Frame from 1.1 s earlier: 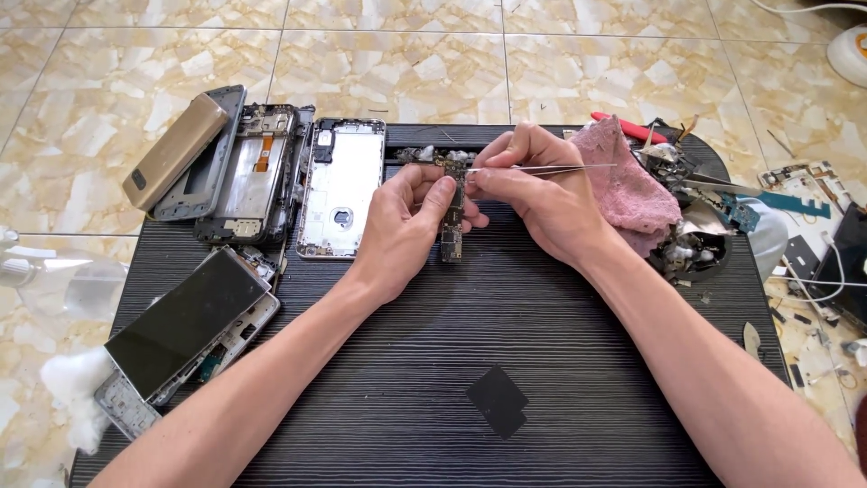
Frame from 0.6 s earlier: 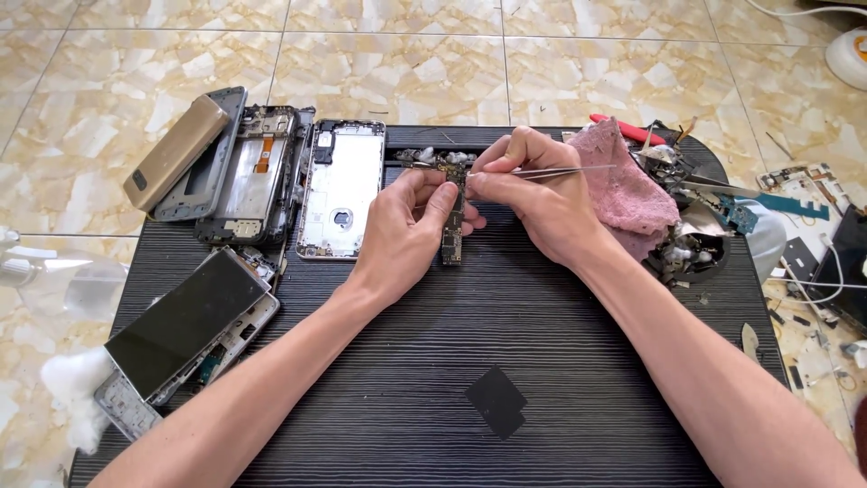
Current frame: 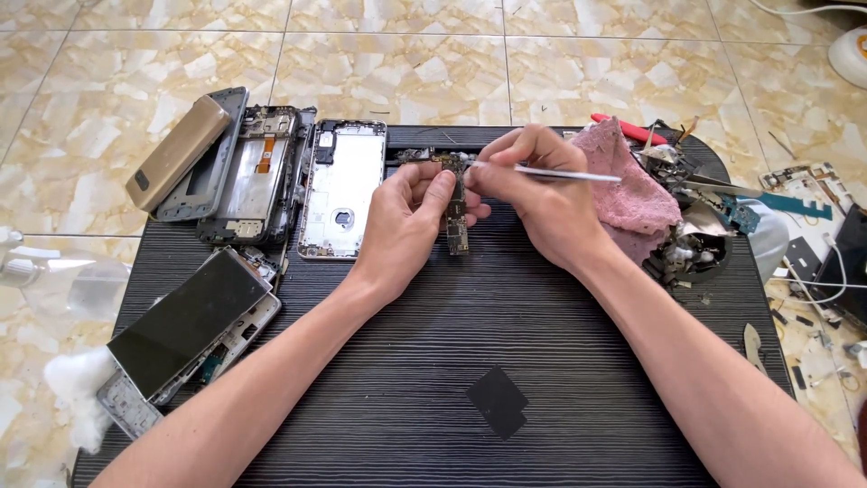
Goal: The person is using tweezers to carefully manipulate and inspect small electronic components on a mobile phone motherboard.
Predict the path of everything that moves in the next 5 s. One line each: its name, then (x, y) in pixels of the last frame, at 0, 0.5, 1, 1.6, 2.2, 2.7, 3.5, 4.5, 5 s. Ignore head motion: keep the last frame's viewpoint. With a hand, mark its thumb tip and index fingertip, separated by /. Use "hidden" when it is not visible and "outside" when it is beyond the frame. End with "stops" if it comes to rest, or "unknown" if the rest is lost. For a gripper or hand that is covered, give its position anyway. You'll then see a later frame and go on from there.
left hand: (446, 173)/(456, 173) (446, 172)/(456, 170) (447, 173)/(457, 169) (460, 192)/(459, 172) (457, 187)/(454, 167) stops

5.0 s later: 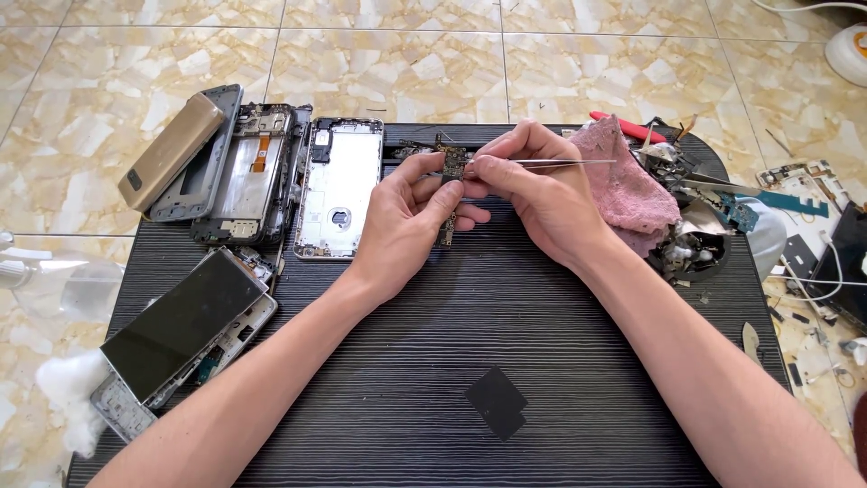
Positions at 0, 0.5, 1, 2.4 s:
metal tweezers: (540, 163) (543, 167) (535, 186) (534, 175)
right hand: (480, 163)/(493, 158) (473, 168)/(493, 164) (458, 177)/(479, 178) (470, 175)/(493, 171)

